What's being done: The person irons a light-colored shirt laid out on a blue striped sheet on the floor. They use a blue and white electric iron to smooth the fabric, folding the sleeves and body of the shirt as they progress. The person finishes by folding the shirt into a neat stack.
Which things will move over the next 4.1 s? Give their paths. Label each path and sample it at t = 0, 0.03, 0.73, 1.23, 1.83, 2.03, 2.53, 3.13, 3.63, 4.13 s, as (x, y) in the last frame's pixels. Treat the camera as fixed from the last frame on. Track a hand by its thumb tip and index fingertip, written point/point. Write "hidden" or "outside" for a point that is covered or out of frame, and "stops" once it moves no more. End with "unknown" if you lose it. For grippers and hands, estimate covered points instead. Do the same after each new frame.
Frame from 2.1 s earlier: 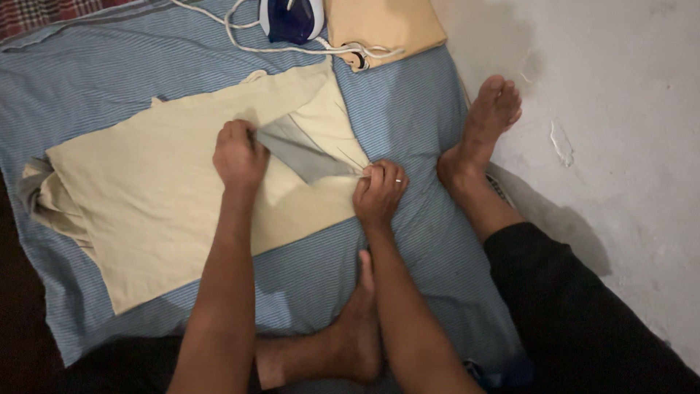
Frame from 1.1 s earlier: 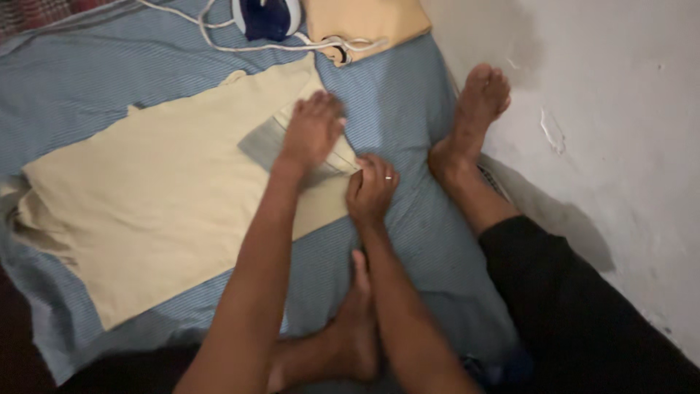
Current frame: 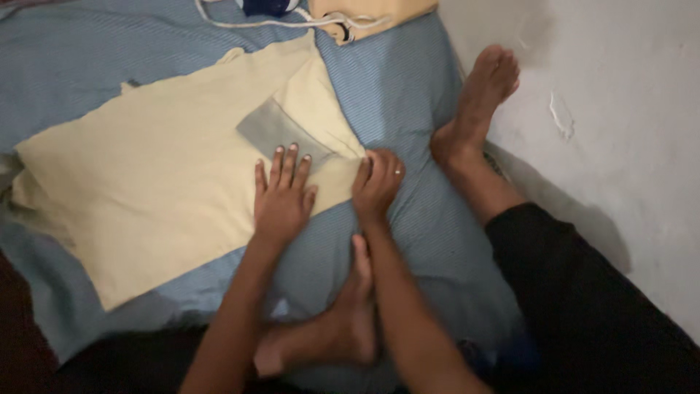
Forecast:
cream T-shirt with gray cuffs: (191, 166) (192, 168) (199, 168) (190, 169) (191, 166) (191, 166) (209, 167) stops
blue and white electric iron: (266, 5) (266, 5) (266, 5) (266, 5) (266, 5) (266, 5) (266, 5) (266, 5) (266, 5) outside
left hand: (314, 188)/(305, 158) (313, 187)/(305, 159) (304, 181)/(299, 172) (327, 148)/(329, 121) (308, 144)/(292, 108) (293, 129)/(264, 99) (205, 236)/(178, 199) (226, 204)/(218, 179) (222, 195)/(214, 168) (229, 193)/(220, 168)
right hand: (367, 157)/(370, 153) (368, 157)/(371, 154) (371, 163)/(368, 159) (370, 160)/(369, 156) (303, 105)/(304, 80) (303, 113)/(308, 82) (292, 108)/(308, 71) (281, 97)/(305, 59) outside outside

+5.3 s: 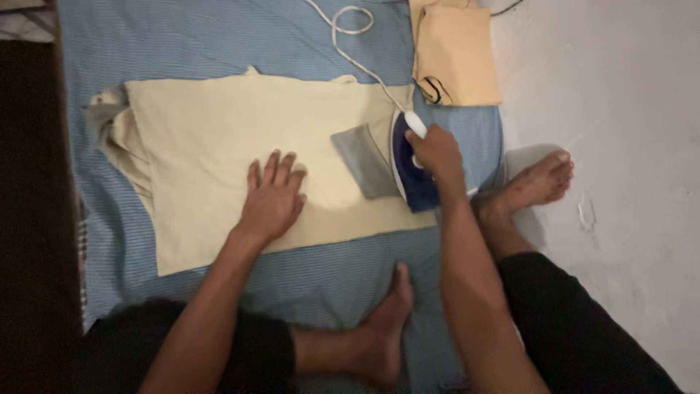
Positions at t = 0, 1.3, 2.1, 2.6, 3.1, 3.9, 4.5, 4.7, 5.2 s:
blue and white electric iron: (415, 162) (405, 150) (396, 168) (395, 158) (372, 167) (367, 177) (391, 155) (414, 169) (383, 165)
right hand: (408, 134)/(426, 141) (399, 121)/(422, 124) (388, 142)/(410, 144) (385, 132)/(408, 131) (363, 146)/(390, 141) (358, 159)/(381, 152) (382, 132)/(404, 129) (402, 144)/(423, 140) (375, 141)/(401, 137)

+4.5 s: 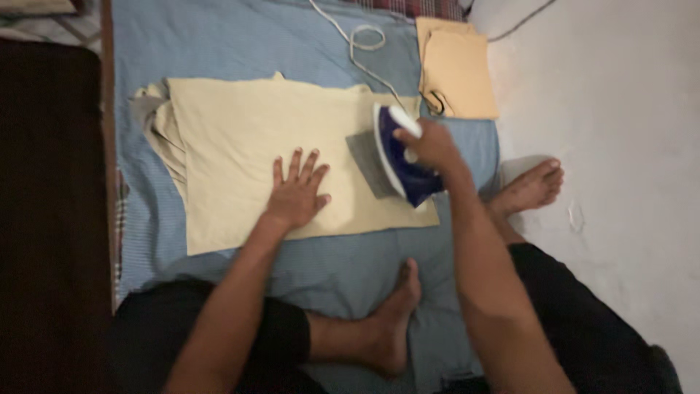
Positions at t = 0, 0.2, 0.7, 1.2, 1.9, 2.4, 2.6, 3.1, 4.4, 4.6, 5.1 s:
blue and white electric iron: (406, 154) (426, 167) (397, 163) (411, 195) (455, 167) (427, 162) (428, 147) (430, 149) (440, 51) outside (231, 14)
right hand: (396, 136)/(414, 135) (414, 147)/(431, 145) (388, 144)/(411, 142) (401, 177)/(419, 171) (451, 153)/(468, 153) (421, 145)/(444, 147) (424, 127)/(448, 130) (421, 133)/(437, 126) (450, 56)/(461, 61) outside (243, 41)/(253, 35)

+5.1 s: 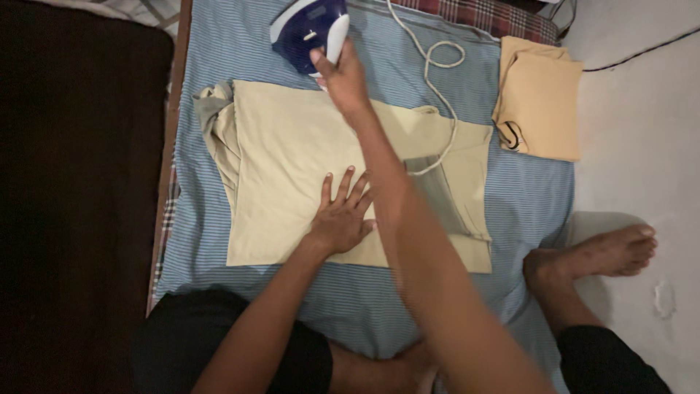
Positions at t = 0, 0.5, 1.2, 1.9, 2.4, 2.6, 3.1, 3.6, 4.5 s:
blue and white electric iron: (311, 31) (323, 42) stops
right hand: (313, 52)/(325, 45) (389, 139)/(397, 123) (459, 205)/(469, 192) (436, 257)/(454, 241) (427, 236)/(443, 223) (425, 219)/(435, 207) (430, 199)/(439, 187) (440, 177)/(449, 172) (420, 233)/(429, 229)

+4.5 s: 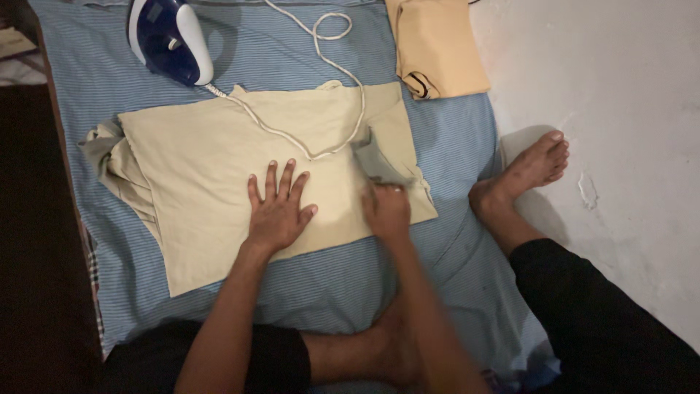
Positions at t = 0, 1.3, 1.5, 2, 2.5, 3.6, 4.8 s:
left hand: (315, 208)/(303, 173) (328, 135)/(321, 136) (328, 144)/(321, 132) (368, 194)/(368, 184) (389, 111)/(385, 98) (396, 118)/(399, 105) (399, 177)/(391, 143)
right hand: (362, 196)/(372, 189) (411, 184)/(414, 178) (414, 185)/(414, 180) (415, 188)/(416, 183) (417, 187)/(419, 180) (422, 185)/(420, 181) (420, 187)/(419, 187)

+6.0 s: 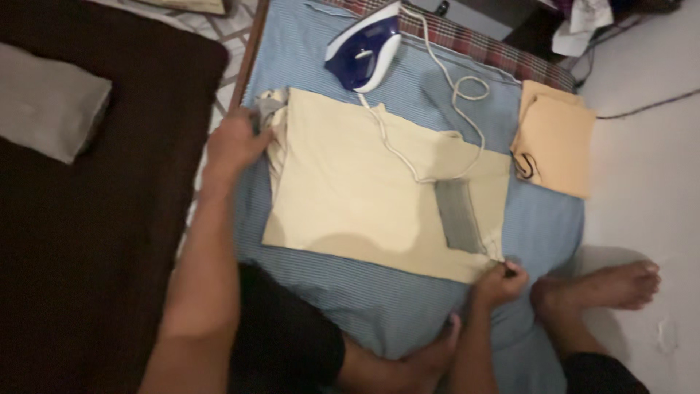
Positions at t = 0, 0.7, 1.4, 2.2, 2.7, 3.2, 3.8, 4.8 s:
cream T-shirt with gray cuffs: (377, 188) (380, 192) (379, 192) (369, 186) (363, 180) (314, 191) (307, 198) (321, 186)
left hand: (271, 134)/(255, 115) (222, 125)/(216, 110) (245, 97)/(238, 89) (236, 159)/(221, 118) (223, 186)/(232, 171) (218, 184)/(233, 176) (228, 181)/(242, 173) (230, 174)/(246, 159)
right hand: (506, 266)/(510, 267) (508, 269)/(512, 268) (508, 268)/(513, 268) (399, 207)/(400, 200) (205, 144)/(205, 124) (217, 96)/(211, 86) (192, 98)/(180, 91) (261, 78)/(248, 70)

